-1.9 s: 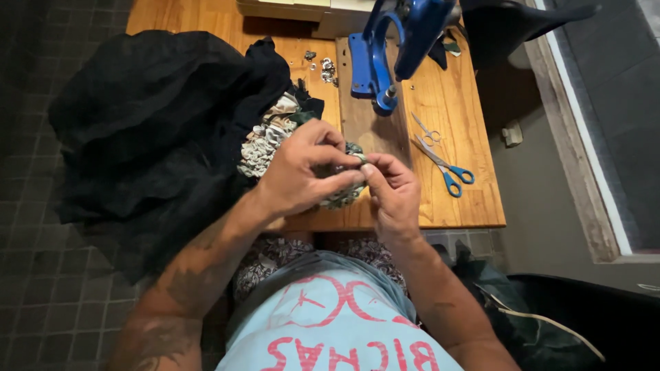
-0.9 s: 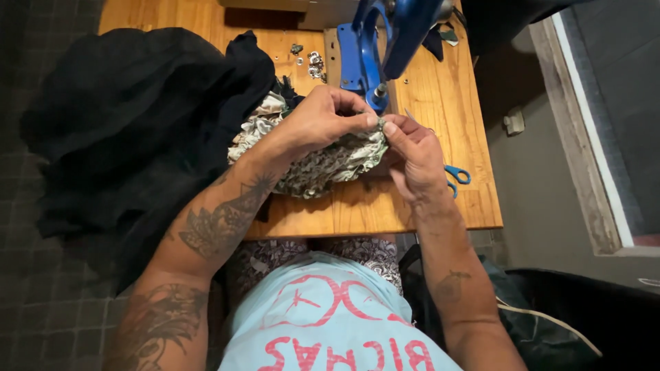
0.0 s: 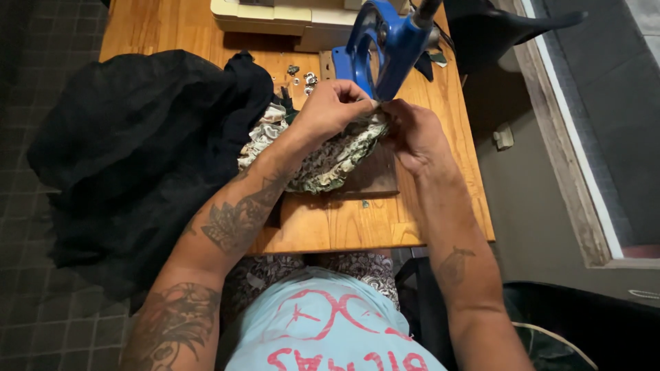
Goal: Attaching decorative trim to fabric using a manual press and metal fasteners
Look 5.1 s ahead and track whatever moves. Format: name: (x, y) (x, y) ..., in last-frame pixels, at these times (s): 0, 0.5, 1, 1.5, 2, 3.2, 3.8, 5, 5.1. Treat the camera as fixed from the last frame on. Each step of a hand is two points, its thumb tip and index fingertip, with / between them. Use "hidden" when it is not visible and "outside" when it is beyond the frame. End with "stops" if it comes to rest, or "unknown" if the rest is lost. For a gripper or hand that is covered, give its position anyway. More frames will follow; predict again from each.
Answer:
green and white ruffled patterned fabric: (325, 157) (325, 160) (326, 161) (290, 149) (288, 149) (289, 147) (282, 143) stops
left hand: (374, 108)/(370, 106) (374, 105)/(369, 108) (369, 109)/(374, 95) (363, 111)/(375, 98) (362, 117)/(370, 109) (375, 116)/(374, 105) (370, 117)/(371, 105) stops
right hand: (383, 104)/(386, 112) (379, 105)/(386, 115) (378, 105)/(384, 113) (379, 105)/(383, 113) (382, 111)/(383, 110) (381, 122)/(378, 114) (372, 113)/(380, 108) (379, 116)/(379, 110) (379, 117)/(379, 111)

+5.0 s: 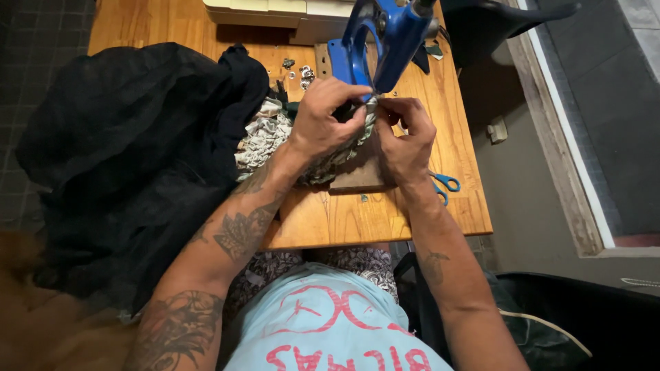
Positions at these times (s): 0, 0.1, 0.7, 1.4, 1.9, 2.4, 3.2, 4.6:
green and white ruffled patterned fabric: (280, 139) (280, 139) (280, 137) (318, 153) stops
left hand: (364, 107)/(370, 92) (364, 109)/(369, 98) (368, 107)/(364, 105) (371, 103)/(370, 99) (371, 106)/(366, 97) (375, 102)/(370, 97) (371, 106)/(371, 94) (375, 100)/(367, 104)
right hand: (379, 109)/(379, 102) (379, 110)/(379, 103) (380, 110)/(379, 106) (375, 107)/(381, 101) (377, 109)/(380, 104) (387, 109)/(379, 107) (380, 105)/(381, 98) (363, 128)/(375, 116)

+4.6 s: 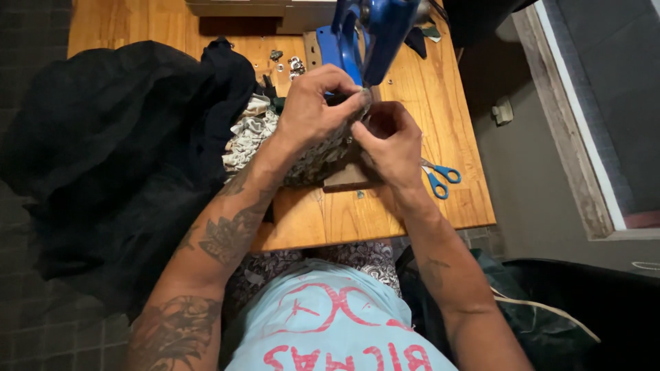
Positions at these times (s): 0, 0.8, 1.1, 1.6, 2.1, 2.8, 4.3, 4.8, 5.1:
green and white ruffled patterned fabric: (309, 158) (309, 157) (310, 157) (311, 158) (311, 162) (311, 157) (280, 139) stops
left hand: (366, 94)/(357, 98) (363, 97)/(358, 99) (362, 98)/(356, 97) (362, 96)/(357, 97) (363, 97)/(358, 94) (360, 99)/(358, 98) (368, 96)/(365, 94) (370, 101)/(364, 88) (370, 101)/(363, 86)
right hand: (354, 124)/(367, 111) (364, 120)/(367, 124) (363, 116)/(370, 111) (369, 124)/(376, 111) (367, 97)/(369, 86) (368, 101)/(371, 91) (412, 106)/(376, 94) (407, 113)/(406, 94) (421, 145)/(421, 136)

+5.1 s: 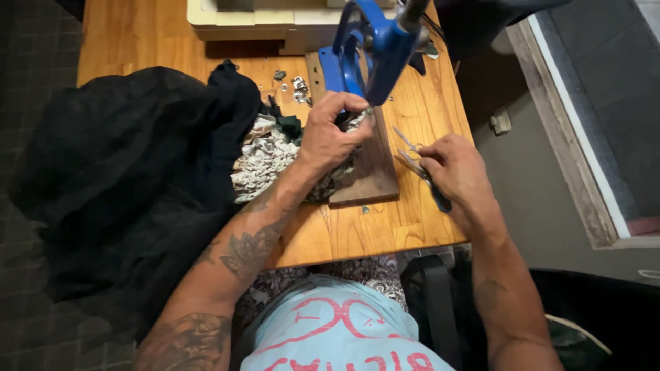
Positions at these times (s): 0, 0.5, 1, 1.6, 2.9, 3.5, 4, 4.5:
small silver scissors: (410, 144) (418, 147) (449, 157) (464, 164) (391, 164) (362, 124) (360, 117) (356, 112)
right hand: (422, 161)/(421, 151) (424, 163)/(426, 155) (443, 169)/(469, 141) (460, 168)/(468, 161) (402, 174)/(396, 151) (395, 137)/(381, 138) (395, 126)/(376, 128) (396, 120)/(375, 127)

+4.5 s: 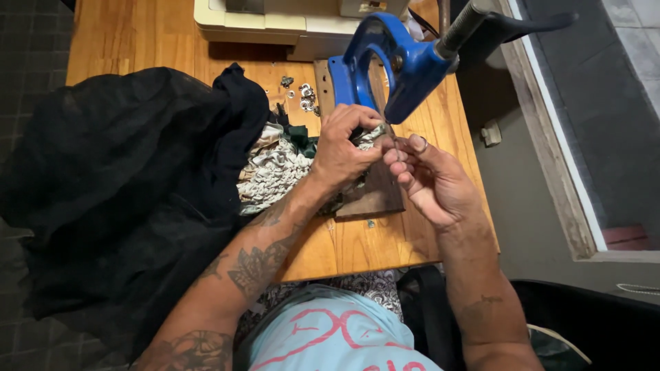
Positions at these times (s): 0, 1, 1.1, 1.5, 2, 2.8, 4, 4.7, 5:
right hand: (414, 138)/(392, 144) (413, 125)/(393, 138) (416, 123)/(400, 132) (410, 121)/(394, 138) (402, 144)/(391, 146) (402, 152)/(393, 143) (402, 147)/(393, 146) (388, 147)/(386, 145) (396, 159)/(391, 148)

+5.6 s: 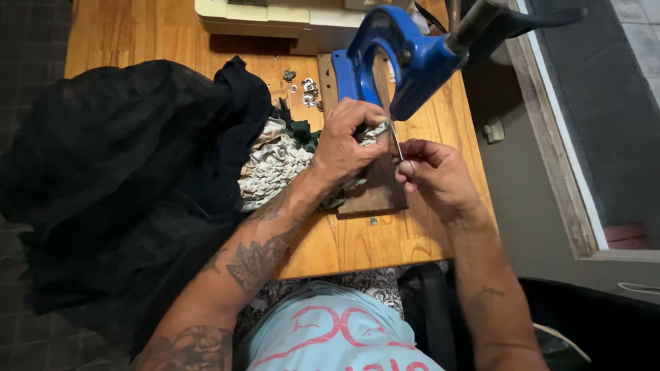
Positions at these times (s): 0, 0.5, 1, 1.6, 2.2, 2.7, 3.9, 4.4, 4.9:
small silver scissors: (398, 147) (397, 145) (400, 141) (396, 140) (400, 147) (406, 142) (410, 124) stops
right hand: (402, 165)/(398, 150) (406, 163)/(401, 159) (407, 155)/(404, 157) (397, 148)/(395, 151) (402, 162)/(402, 150) (406, 164)/(413, 148) (426, 132)/(425, 134) (437, 127)/(428, 128) (436, 122)/(428, 127)

